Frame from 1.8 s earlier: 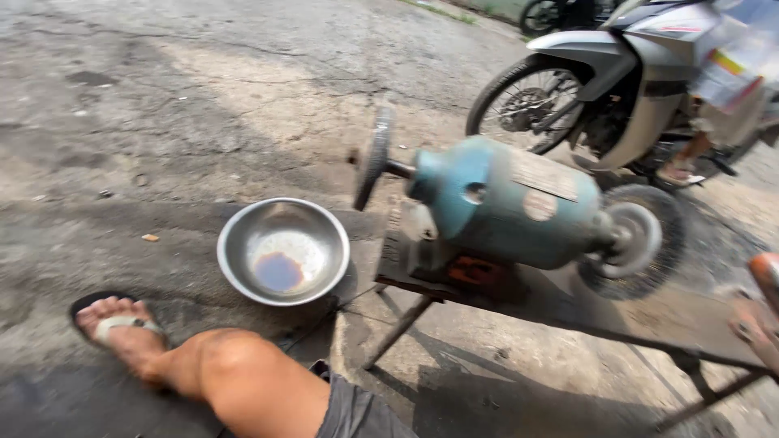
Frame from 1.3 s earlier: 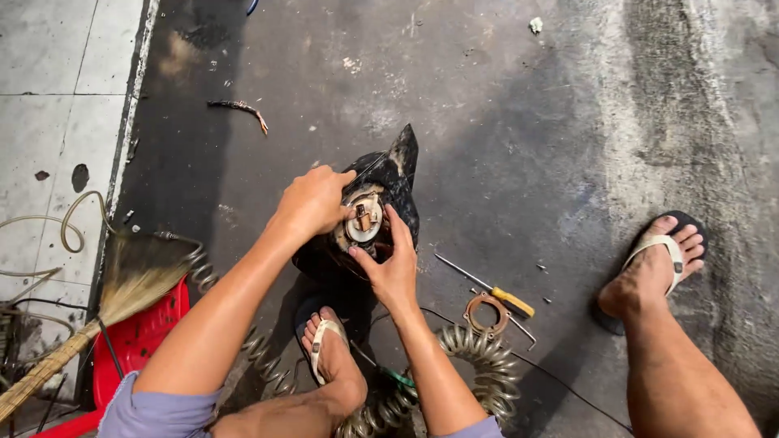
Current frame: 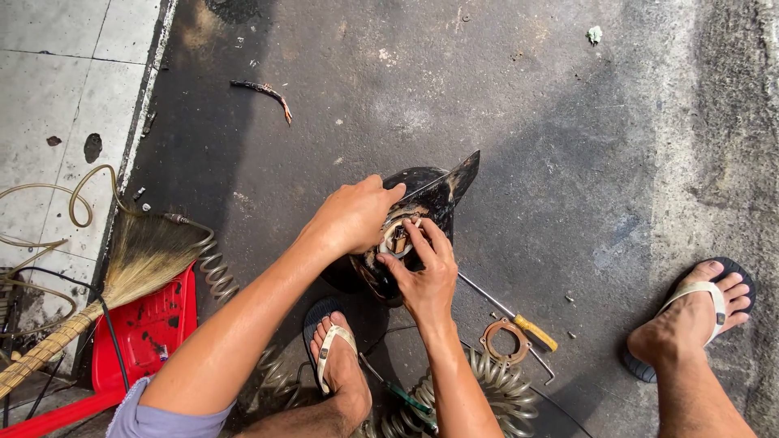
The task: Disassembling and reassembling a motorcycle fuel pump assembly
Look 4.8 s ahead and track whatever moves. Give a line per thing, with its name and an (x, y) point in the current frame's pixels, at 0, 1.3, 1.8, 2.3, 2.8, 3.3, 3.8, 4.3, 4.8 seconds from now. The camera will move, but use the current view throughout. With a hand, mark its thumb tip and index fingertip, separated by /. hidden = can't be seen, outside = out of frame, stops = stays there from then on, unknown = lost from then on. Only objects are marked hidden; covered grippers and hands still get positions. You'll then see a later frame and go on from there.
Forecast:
black motorcycle fuel tank: (408, 225) (423, 216) (440, 217) (458, 216) (452, 244) (458, 247) (460, 242) (455, 245) (445, 251)
left hand: (379, 238)/(392, 198) (395, 196)/(402, 183) unknown
right hand: (379, 257)/(404, 223) (399, 244)/(428, 172) (442, 222)/(489, 178) (455, 221)/(511, 182) (442, 250)/(484, 207) (446, 247)/(498, 207) (451, 248)/(499, 208) (444, 248)/(498, 209) (436, 261)/(483, 216)

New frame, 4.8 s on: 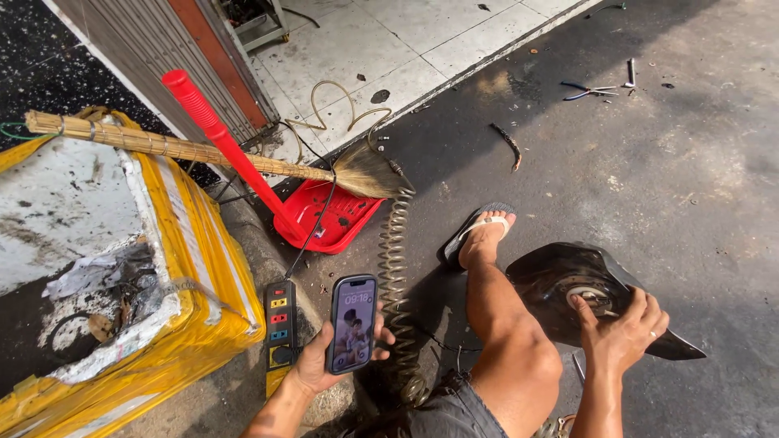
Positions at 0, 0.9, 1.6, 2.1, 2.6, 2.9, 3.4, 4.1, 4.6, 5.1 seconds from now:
black motorcycle fuel tank: (582, 296) (601, 280) (594, 285) (597, 287) (602, 265) (600, 261) (607, 260) (605, 260) (619, 266) (612, 270)
left hand: (329, 328)/(378, 303) (519, 219)/(507, 212) (519, 210)/(513, 194) (551, 293)/(610, 258) (571, 264)/(590, 236) (575, 264)/(597, 233) (578, 263)/(603, 231) (578, 266)/(607, 232) (586, 264)/(617, 234) (583, 265)/(613, 238)
right hand: (570, 297)/(630, 292) (582, 284)/(641, 272) (581, 291)/(643, 281) (569, 300)/(623, 272) (568, 271)/(622, 265) (580, 274)/(610, 254) (579, 272)/(611, 249) (579, 274)/(611, 253) (609, 388)/(602, 389) (588, 409)/(582, 396)

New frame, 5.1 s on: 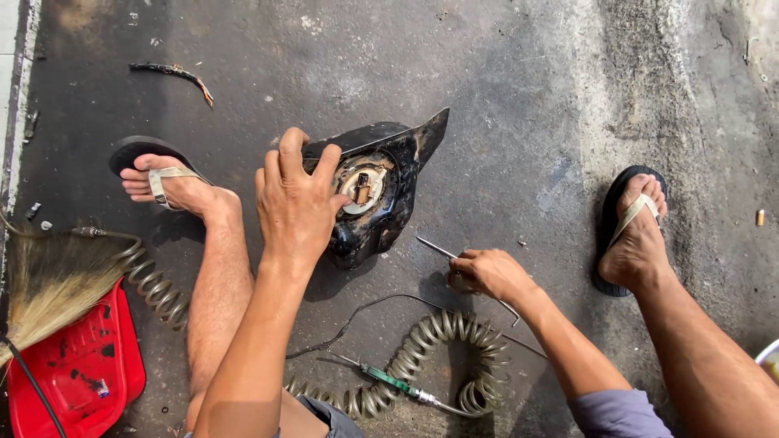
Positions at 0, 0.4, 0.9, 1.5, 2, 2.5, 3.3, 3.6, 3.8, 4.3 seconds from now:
rusty metal retaining ring: (463, 280) (388, 188) (368, 191) (368, 193) (372, 184) (370, 180) (371, 177) (376, 174) stops
left hand: (340, 199)/(330, 157) (340, 203)/(333, 163) (327, 194)/(335, 161) (323, 194)/(333, 160) (328, 205)/(337, 156) (330, 206)/(336, 152) (337, 202)/(333, 150) (338, 203)/(335, 153) (337, 204)/(335, 155) (344, 204)/(336, 154)
right hand: (463, 278)/(453, 269) (411, 173)/(412, 152) (389, 179)/(399, 158) (376, 200)/(385, 177) (386, 182)/(401, 142) (354, 224)/(399, 164) (374, 207)/(383, 180) (371, 208)/(386, 171) (370, 211)/(386, 163) (373, 209)/(380, 163)

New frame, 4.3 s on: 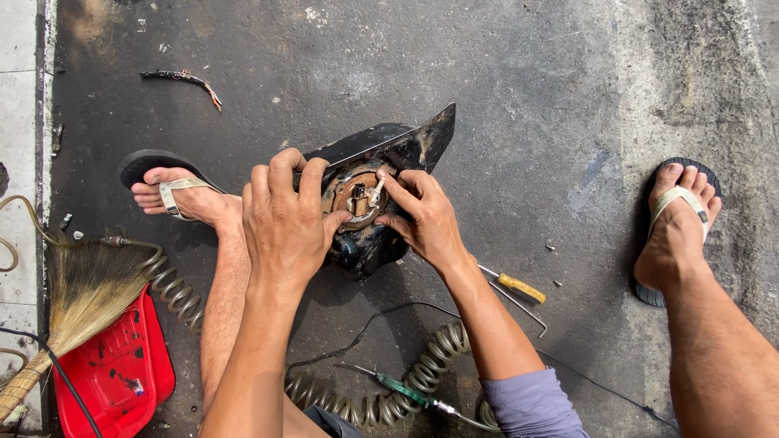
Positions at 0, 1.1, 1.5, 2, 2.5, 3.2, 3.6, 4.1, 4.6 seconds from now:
black motorcycle fuel tank: (369, 192) (368, 189) (381, 189) (369, 199) (364, 198) (375, 198) (374, 205) stops
rusty metal retaining ring: (357, 198) (361, 195) (370, 222) stops
small metal nut: (557, 282) (557, 282) (557, 282) (543, 243) (381, 176) (393, 193) (396, 204) (398, 203) (404, 199)
left hand: (340, 217)/(323, 167) (338, 212)/(323, 165) (345, 206)/(335, 153) (346, 209)/(342, 179) (342, 213)/(332, 193) (358, 230)/(350, 210) (366, 254)/(354, 220) (366, 248)/(354, 219) (359, 243)/(355, 216)
right hand: (375, 218)/(378, 170) (387, 215)/(393, 164) (625, 244)/(631, 236) (537, 252)/(540, 243) (386, 182)/(388, 173) (393, 201)/(390, 193) (399, 214)/(398, 201) (401, 212)/(401, 201) (405, 208)/(405, 197)

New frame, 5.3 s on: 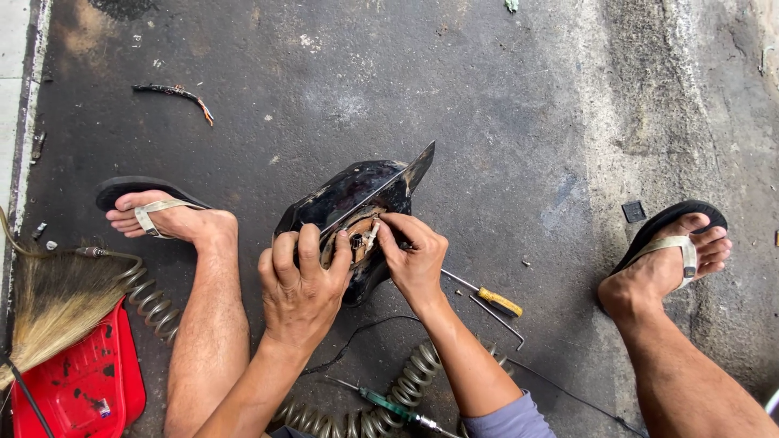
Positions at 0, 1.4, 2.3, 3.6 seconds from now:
small metal nut: (526, 263) (511, 266) (346, 233) (352, 224)
left hand: (337, 249)/(336, 237) (340, 236)/(344, 221) (340, 240)/(338, 215) (331, 237)/(340, 222)
right hand: (380, 222)/(379, 216) (512, 268)/(517, 255) (352, 238)/(350, 231) (352, 233)/(351, 226)

